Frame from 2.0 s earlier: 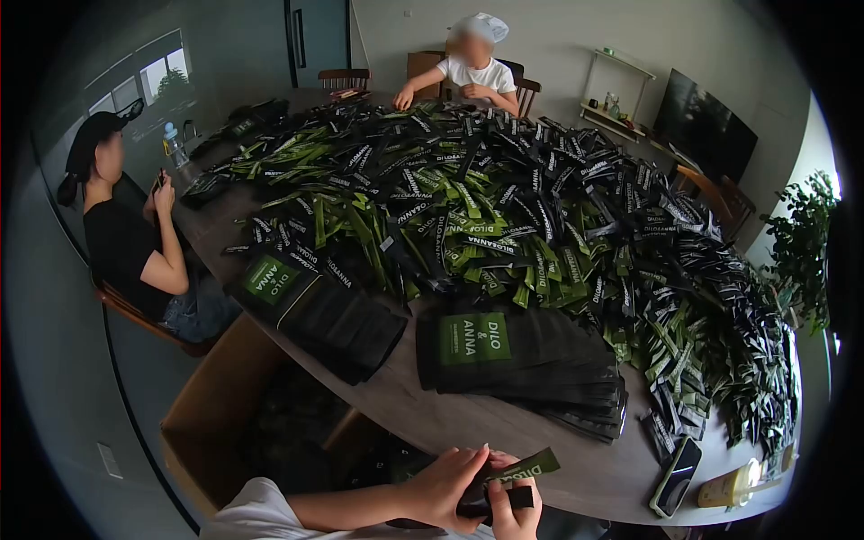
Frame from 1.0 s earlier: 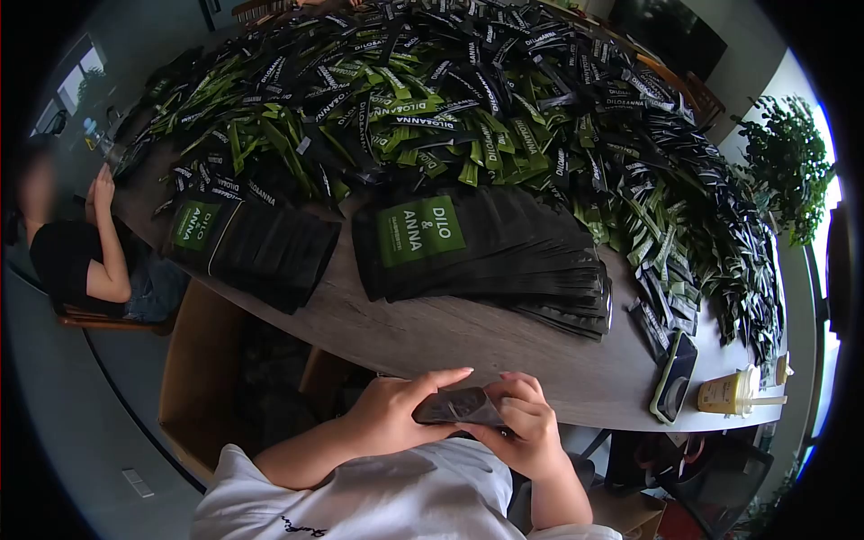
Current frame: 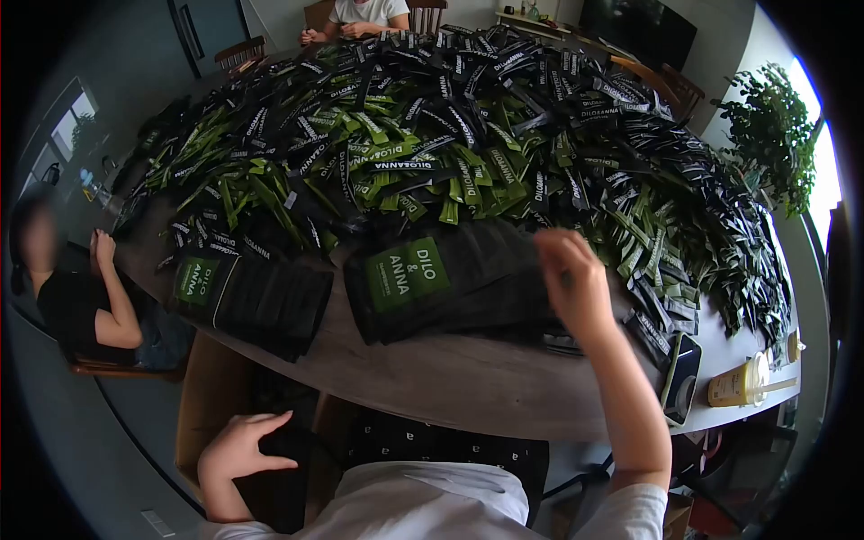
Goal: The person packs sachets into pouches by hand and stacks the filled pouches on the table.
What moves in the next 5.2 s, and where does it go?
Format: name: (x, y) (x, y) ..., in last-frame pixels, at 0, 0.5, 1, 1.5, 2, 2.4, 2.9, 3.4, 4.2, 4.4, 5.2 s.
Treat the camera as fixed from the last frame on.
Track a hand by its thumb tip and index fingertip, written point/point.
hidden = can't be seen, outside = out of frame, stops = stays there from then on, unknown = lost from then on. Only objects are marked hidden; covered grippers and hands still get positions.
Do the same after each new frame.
black pouch with green label: (419, 275) (419, 275) (419, 275) (418, 284) (472, 393) (432, 424) (415, 474) (425, 466) (434, 447) (440, 454) (427, 455)
bunch of green and black sachets: hidden (576, 208) (524, 470) (583, 427) (574, 398) (504, 453) (469, 472) (495, 448) (555, 422) (530, 458) hidden
left hand: (296, 461)/(296, 421) (379, 400)/(371, 349) (507, 488)/(512, 475) (429, 325)/(424, 297) (469, 444)/(477, 428) (489, 467)/(499, 407) (438, 490)/(454, 440) (443, 493)/(458, 425) (451, 468)/(442, 396) (470, 478)/(455, 400) (461, 483)/(469, 408)
right hand: (548, 262)/(539, 243) (572, 221)/(566, 194) (540, 485)/(555, 447) (586, 412)/(577, 405) (535, 405)/(558, 380) (475, 456)/(490, 455) (438, 483)/(443, 465) (456, 472)/(460, 465) (542, 414)/(536, 420) (584, 461)/(547, 454) (453, 477)/(456, 461)

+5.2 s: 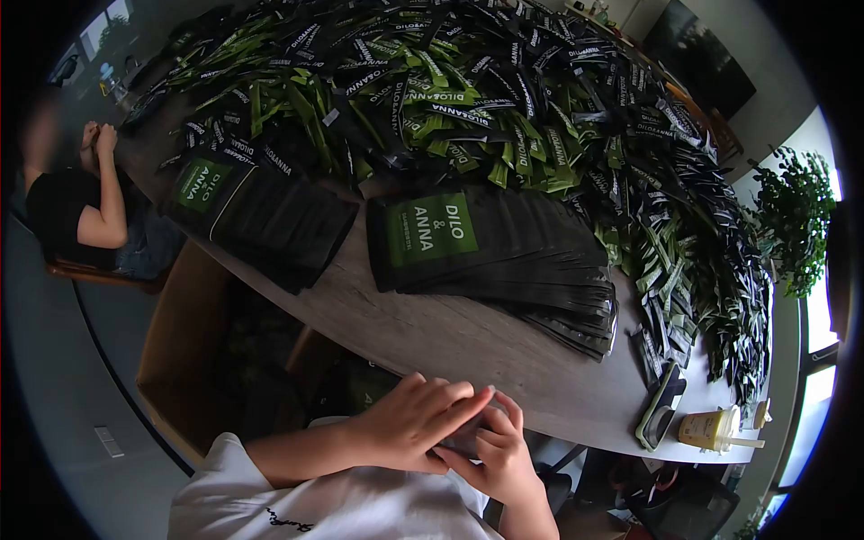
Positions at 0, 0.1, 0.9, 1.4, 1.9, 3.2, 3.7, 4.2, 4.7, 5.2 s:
black pouch with green label: (425, 425) (430, 430) (447, 426) (264, 408) hidden hidden hidden hidden hidden hidden
black pouch with green label: (443, 234) (443, 234) (443, 234) (443, 234) (443, 234) (428, 335) (446, 377) (416, 400) (425, 422) (414, 386)
bunch of green and black sachets: hidden hidden hidden hidden (662, 304) (597, 414) (540, 418) (467, 446) (473, 456) (502, 433)
left hand: (451, 460)/(488, 385) (453, 473)/(488, 392) (455, 427)/(456, 418) (253, 379)/(261, 357) (488, 276)/(499, 214) (447, 372)/(483, 351) (474, 436)/(503, 423) (460, 425)/(456, 420) (458, 454)/(428, 445) (452, 455)/(510, 404)
right hand: (446, 454)/(453, 438) (454, 451)/(460, 441) (474, 427)/(485, 420) (615, 337)/(620, 327) (662, 300)/(665, 295) (602, 401)/(593, 398) (500, 417)/(516, 400) (450, 449)/(466, 403) (469, 441)/(474, 415) (482, 439)/(488, 418)

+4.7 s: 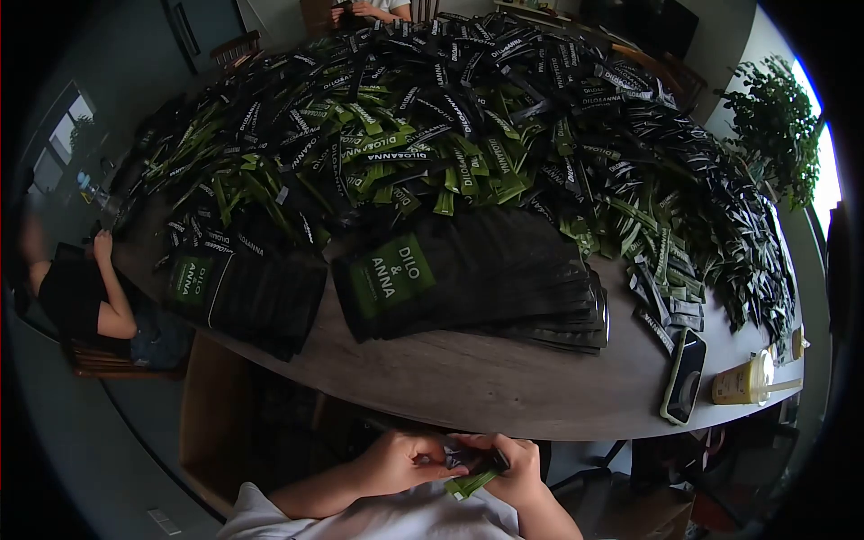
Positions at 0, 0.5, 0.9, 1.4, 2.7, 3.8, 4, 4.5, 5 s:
black pouch with green label: (425, 452) (404, 423) (430, 448) (430, 463) (440, 461) (416, 472) (345, 455) hidden hidden
bunch of green and black sachets: (477, 477) (499, 451) (512, 466) (595, 448) hidden hidden hidden hidden hidden
left hand: (460, 477)/(429, 473) (457, 478)/(489, 424) (445, 480)/(463, 396) (456, 489)/(483, 417) (467, 502)/(484, 425) (405, 475)/(422, 455) (318, 458)/(326, 440) (411, 325)/(404, 272) (416, 303)/(421, 276)
right hand: (473, 462)/(468, 439) (480, 460)/(480, 439) (483, 457)/(495, 441) (616, 445)/(590, 440) (471, 475)/(476, 466) (444, 479)/(437, 462) (527, 395)/(526, 378) (647, 272)/(645, 254) (637, 254)/(644, 251)

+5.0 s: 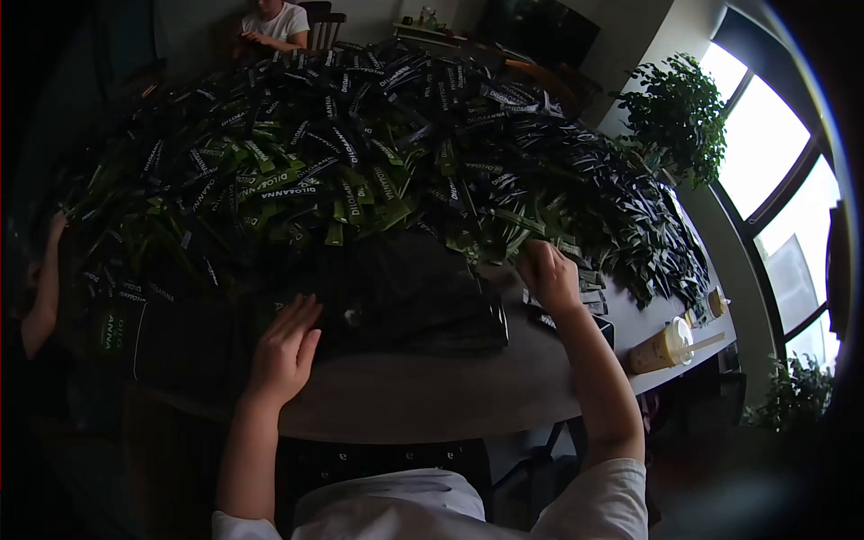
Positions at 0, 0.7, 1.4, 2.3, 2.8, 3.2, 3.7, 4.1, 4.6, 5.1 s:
black pouch with green label: (304, 321) (310, 388) (343, 434) (350, 460) (353, 463) (358, 473) (362, 474) (364, 476) (366, 473) (379, 458)
bunch of green and black sachets: (529, 263) (541, 417) (418, 457) (405, 456) (426, 444) (429, 479) (427, 494) (426, 474) hidden hidden
left hand: (320, 332)/(320, 306) (325, 405)/(332, 385) (387, 465)/(387, 451) (397, 488)/(385, 480) (397, 491)/(403, 432) (393, 492)/(393, 426) (399, 491)/(385, 428) (401, 495)/(376, 426) (411, 503)/(402, 438) (389, 471)/(384, 427)
right hand: (524, 257)/(530, 253) (533, 407)/(526, 395) (415, 445)/(415, 428) (402, 474)/(393, 444) (407, 457)/(417, 445) (408, 492)/(405, 473) (413, 492)/(406, 477) (404, 469)/(392, 456) (400, 493)/(409, 484) (400, 472)/(410, 458)

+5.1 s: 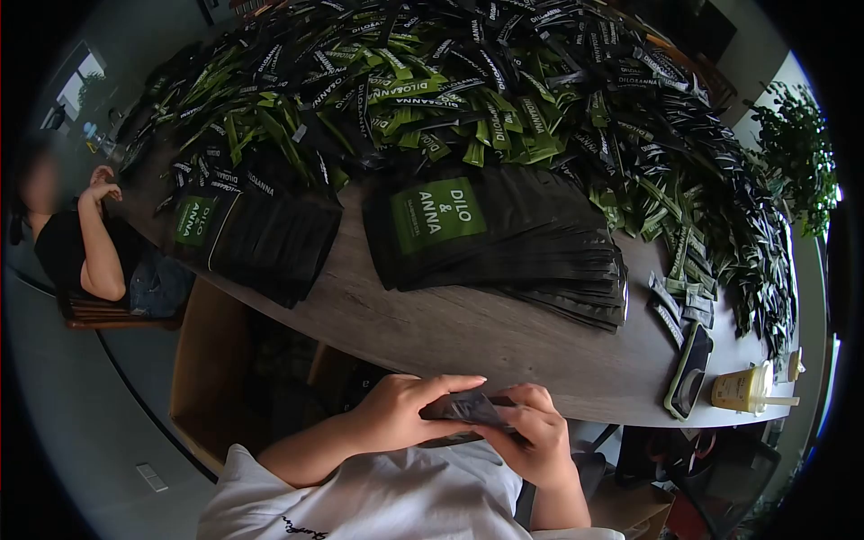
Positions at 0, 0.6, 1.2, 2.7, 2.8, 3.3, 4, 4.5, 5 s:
black pouch with green label: (459, 410) (398, 421) hidden hidden hidden hidden hidden hidden hidden
black pouch with green label: (450, 217) (450, 217) (450, 217) (466, 391) (443, 394) (409, 400) (440, 424) (452, 418) (462, 409)
bunch of green and black sachets: hidden hidden hidden (541, 400) (505, 432) (492, 450) (530, 434) hidden hidden
left hand: (464, 429)/(480, 378) (380, 423)/(401, 399) (455, 267)/(462, 211) (474, 448)/(500, 404) (478, 449)/(505, 400) (455, 456)/(481, 391) (470, 446)/(467, 367) (472, 450)/(485, 365) (468, 430)/(484, 367)
right hand: (476, 433)/(494, 421) (524, 405)/(528, 382) (682, 273)/(683, 261) (500, 402)/(546, 368) (469, 431)/(483, 408) (450, 439)/(466, 429) (513, 434)/(501, 416) (457, 445)/(470, 428) (466, 442)/(473, 426)

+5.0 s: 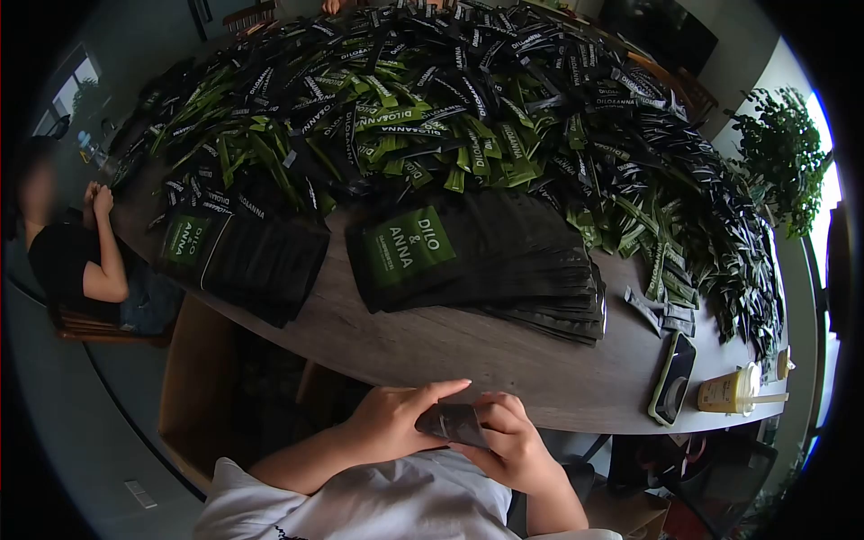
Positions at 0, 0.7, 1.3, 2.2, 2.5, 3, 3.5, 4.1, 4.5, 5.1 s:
black pouch with green label: (448, 424) (420, 422) hidden hidden hidden hidden hidden hidden hidden hidden
black pouch with green label: (421, 247) (421, 247) (421, 247) (391, 297) (375, 349) (380, 362) (400, 422) (413, 444) (410, 431) (420, 424)
bunch of green and black sachets: hidden hidden (650, 269) (651, 286) (632, 410) (621, 423) (481, 436) (515, 429) (472, 438) hidden
left hand: (453, 442)/(466, 381) (420, 428)/(435, 417) (318, 386)/(322, 351) (406, 340)/(409, 305) (399, 384)/(418, 351) (402, 404)/(426, 368) (456, 452)/(455, 411) (432, 458)/(442, 384) (430, 450)/(428, 381) (442, 468)/(453, 375)
right hand: (453, 453)/(458, 437) (449, 429)/(457, 415) (640, 288)/(648, 282) (639, 288)/(655, 280) (656, 340)/(661, 352) (564, 357)/(580, 363) (498, 387)/(521, 384) (461, 426)/(499, 427) (446, 441)/(433, 420) (447, 451)/(447, 437)

